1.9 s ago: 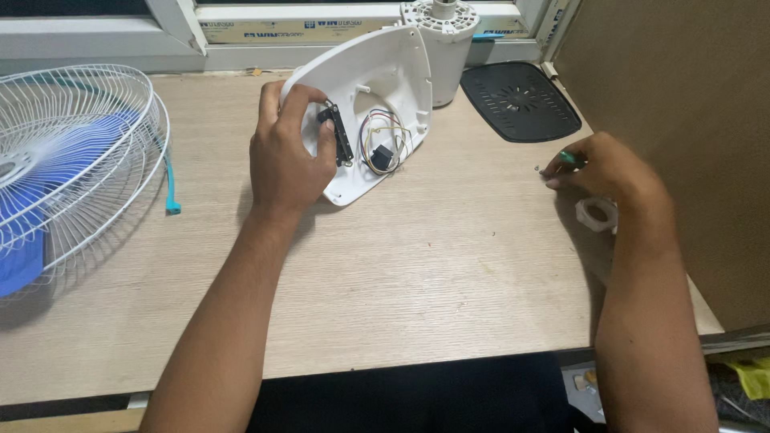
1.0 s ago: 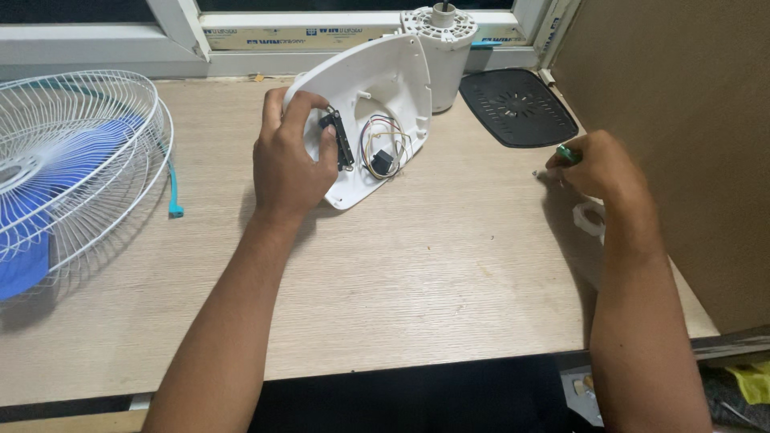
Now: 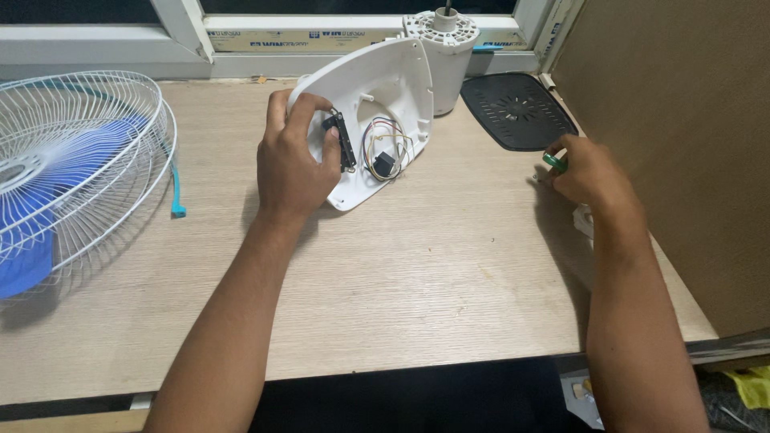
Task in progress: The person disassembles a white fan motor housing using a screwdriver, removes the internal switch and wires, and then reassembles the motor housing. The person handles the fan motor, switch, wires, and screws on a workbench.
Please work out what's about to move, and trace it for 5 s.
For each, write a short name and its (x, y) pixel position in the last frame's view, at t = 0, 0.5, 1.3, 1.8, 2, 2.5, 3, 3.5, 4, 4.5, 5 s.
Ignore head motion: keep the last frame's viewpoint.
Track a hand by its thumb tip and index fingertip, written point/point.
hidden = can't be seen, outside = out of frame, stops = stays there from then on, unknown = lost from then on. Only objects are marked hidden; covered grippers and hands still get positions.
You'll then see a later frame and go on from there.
white plastic fan base with wires: (368, 119) (365, 118) (362, 104) (365, 106) (366, 108) (368, 106) (364, 120) stops
green-handled screwdriver: (553, 161) (585, 115) (386, 136) (372, 145) (370, 148) (374, 146) (430, 135) (444, 136) (436, 139) (411, 140) (412, 152)
black switch block with blue buttons: (342, 141) (339, 139) (339, 136) (347, 133) (345, 134) (350, 135) (405, 111) (424, 119) (408, 118) (388, 109) (395, 116)
left hand: (333, 132)/(327, 110) (329, 126)/(326, 106) (320, 136)/(326, 108) (317, 116)/(293, 71) (321, 119)/(298, 81) (323, 124)/(318, 103) (322, 120)/(314, 95) (328, 121)/(316, 95) (339, 133)/(312, 92) (334, 136)/(308, 95) (322, 139)/(309, 95)
right hand: (554, 186)/(549, 157) (561, 102)/(569, 111) (347, 150)/(361, 117) (338, 153)/(355, 116) (337, 155)/(354, 118) (343, 153)/(359, 117) (396, 128)/(417, 102) (423, 125)/(437, 117) (405, 131)/(419, 116) (384, 146)/(389, 115) (411, 125)/(412, 109)

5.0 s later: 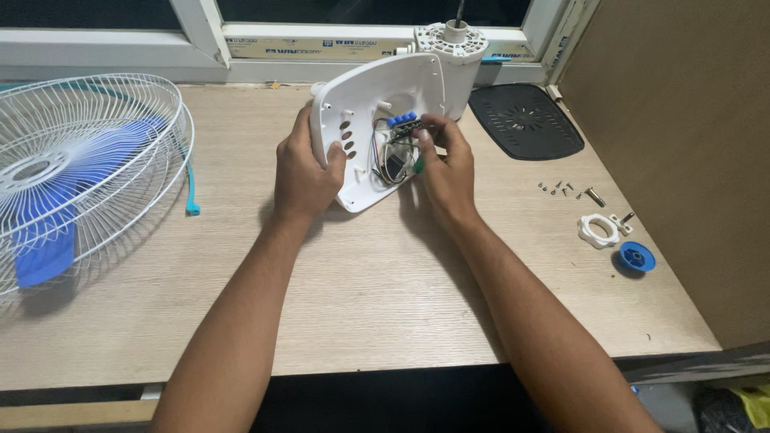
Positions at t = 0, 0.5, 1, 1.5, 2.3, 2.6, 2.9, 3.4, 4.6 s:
white plastic fan base with wires: (378, 126) (378, 126) (376, 125) (375, 125) (356, 119) (316, 111) (295, 104) (256, 91) (254, 72)
green-handled screwdriver: (421, 160) (419, 147) (415, 141) (439, 137) (444, 147) (447, 140) (434, 149) (400, 163) (423, 160)
black switch block with blue buttons: (405, 125) (399, 120) (393, 115) (392, 115) (371, 109) (329, 99) (308, 90) (267, 78) (270, 66)
left hand: (335, 146)/(324, 103) (335, 147)/(325, 104) (335, 147)/(319, 100) (338, 147)/(324, 105) (313, 137)/(293, 99) (280, 132)/(251, 97) (264, 131)/(238, 110) (235, 126)/(213, 117) (295, 116)/(246, 106)
right hand: (421, 134)/(422, 119) (405, 147)/(399, 119) (410, 150)/(395, 117) (430, 143)/(428, 111) (443, 133)/(446, 115) (439, 133)/(440, 118) (433, 139)/(431, 124) (406, 166)/(399, 143) (402, 142)/(405, 158)

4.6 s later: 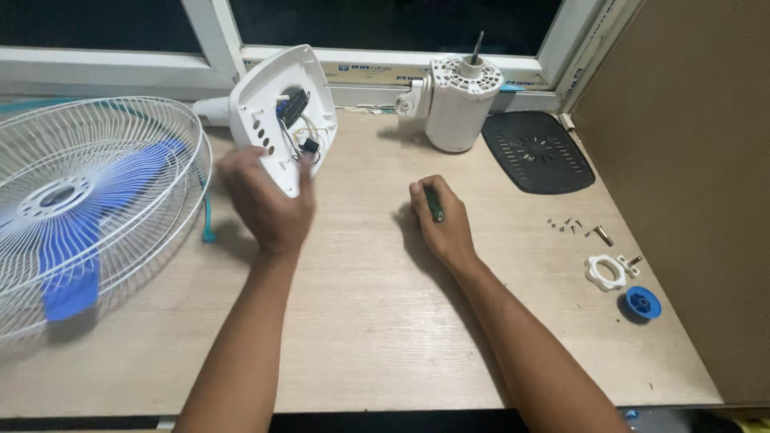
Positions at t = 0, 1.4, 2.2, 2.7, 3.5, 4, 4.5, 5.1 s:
white plastic fan base with wires: (282, 119) (282, 119) (282, 119) (282, 119) (267, 110) (268, 105) (259, 111) (284, 121)
green-handled screwdriver: (433, 201) (442, 191) (440, 193) (439, 194) (448, 192) (429, 196) (402, 174) (564, 179)
black switch block with blue buttons: (291, 107) (291, 107) (300, 108) (326, 118) (342, 122) (342, 122) (377, 165) (540, 166)
left hand: (310, 159)/(263, 152) (377, 134)/(364, 130) (347, 140)/(320, 139) (356, 150)/(341, 147) (231, 128)/(217, 118) (220, 140)/(203, 132) (211, 155)/(188, 150) (240, 169)/(211, 159)
right hand: (413, 184)/(415, 196) (428, 167)/(416, 187) (423, 169)/(412, 194) (424, 169)/(412, 193) (434, 167)/(419, 183) (391, 203)/(405, 170) (379, 173)/(388, 161) (542, 176)/(554, 164)

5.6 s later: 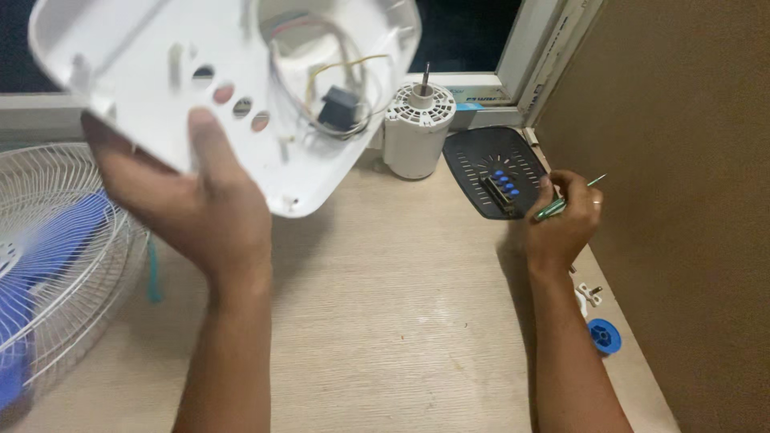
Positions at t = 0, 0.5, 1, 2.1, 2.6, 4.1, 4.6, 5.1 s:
white plastic fan base with wires: (235, 72) (561, 59) (536, 124) (504, 125) (469, 135) (445, 131) stops
green-handled screwdriver: (563, 202) (575, 207) (592, 210) (556, 199) (522, 199) (422, 219) (412, 246) (419, 256)
white fan motor housing: (416, 131) (416, 131) (416, 131) (396, 121) (344, 173) (335, 192) (297, 274) (279, 311)
left hand: (203, 125)/(138, 94) (478, 53)/(464, 24) (484, 117)/(466, 104) (405, 158)/(365, 95) (320, 205)/(305, 124) (306, 186)/(304, 177) (266, 213)/(303, 179) (318, 246)/(304, 185)
right hand: (548, 183)/(554, 178) (581, 177)/(585, 161) (584, 178)/(572, 175) (541, 175)/(549, 165) (496, 183)/(513, 175) (408, 209)/(410, 186) (396, 226)/(383, 213) (395, 240)/(390, 227)

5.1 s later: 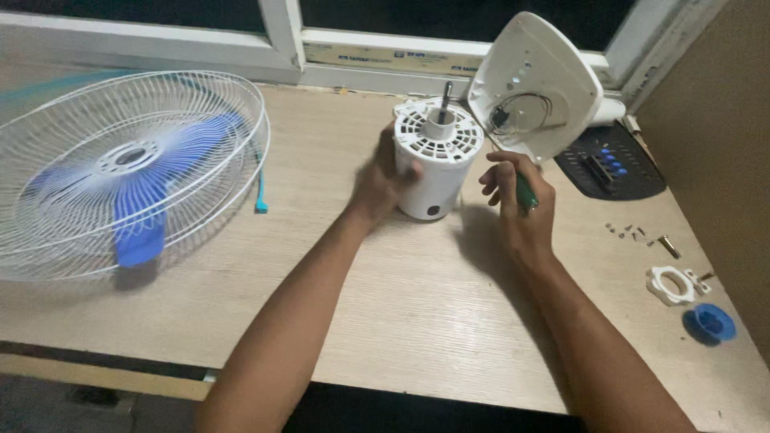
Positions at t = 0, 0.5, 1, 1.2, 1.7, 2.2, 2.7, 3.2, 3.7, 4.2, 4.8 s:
green-handled screwdriver: (521, 185) (505, 188) (483, 197) (481, 198) (478, 199) (493, 185) (466, 201) (462, 183) (461, 202) (462, 212) (459, 205)
white fan motor housing: (434, 158) (438, 154) (425, 155) (425, 160) (423, 164) (404, 163) (374, 165) (388, 165) stops
left hand: (422, 163)/(405, 116) (449, 200)/(406, 125) (425, 199)/(401, 105) (419, 193)/(406, 107) (417, 197)/(411, 117) (357, 142)/(371, 123) (339, 121)/(348, 119) (340, 135)/(346, 124) (356, 129)/(363, 128) stops
right hand: (502, 162)/(489, 159) (485, 170)/(476, 160) (463, 190)/(451, 182) (462, 192)/(455, 180) (457, 191)/(447, 186) (471, 189)/(478, 158) (459, 194)/(453, 182) (469, 185)/(453, 195) (465, 199)/(457, 214) (462, 203)/(452, 222) (457, 204)/(444, 215)

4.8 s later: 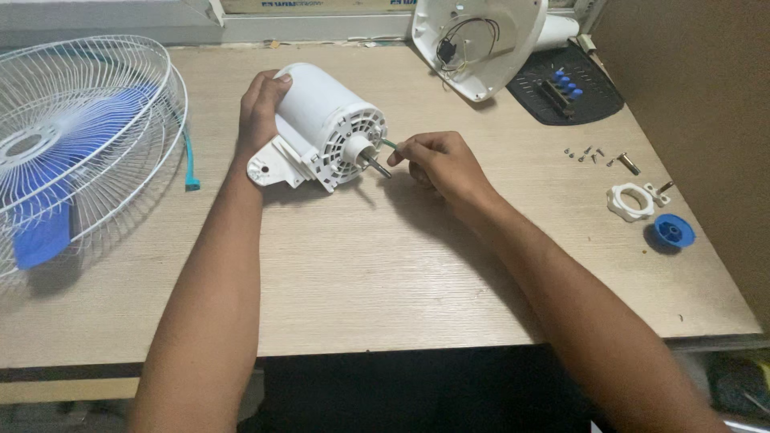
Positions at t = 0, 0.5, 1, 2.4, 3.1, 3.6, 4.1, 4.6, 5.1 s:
right hand: (403, 151)/(392, 165) (399, 146)/(386, 160) (396, 147)/(380, 161) (400, 150)/(398, 140) (406, 146)/(398, 141) (401, 154)/(393, 137) (403, 138)/(392, 132) (401, 154)/(391, 145) (393, 152)/(392, 139)

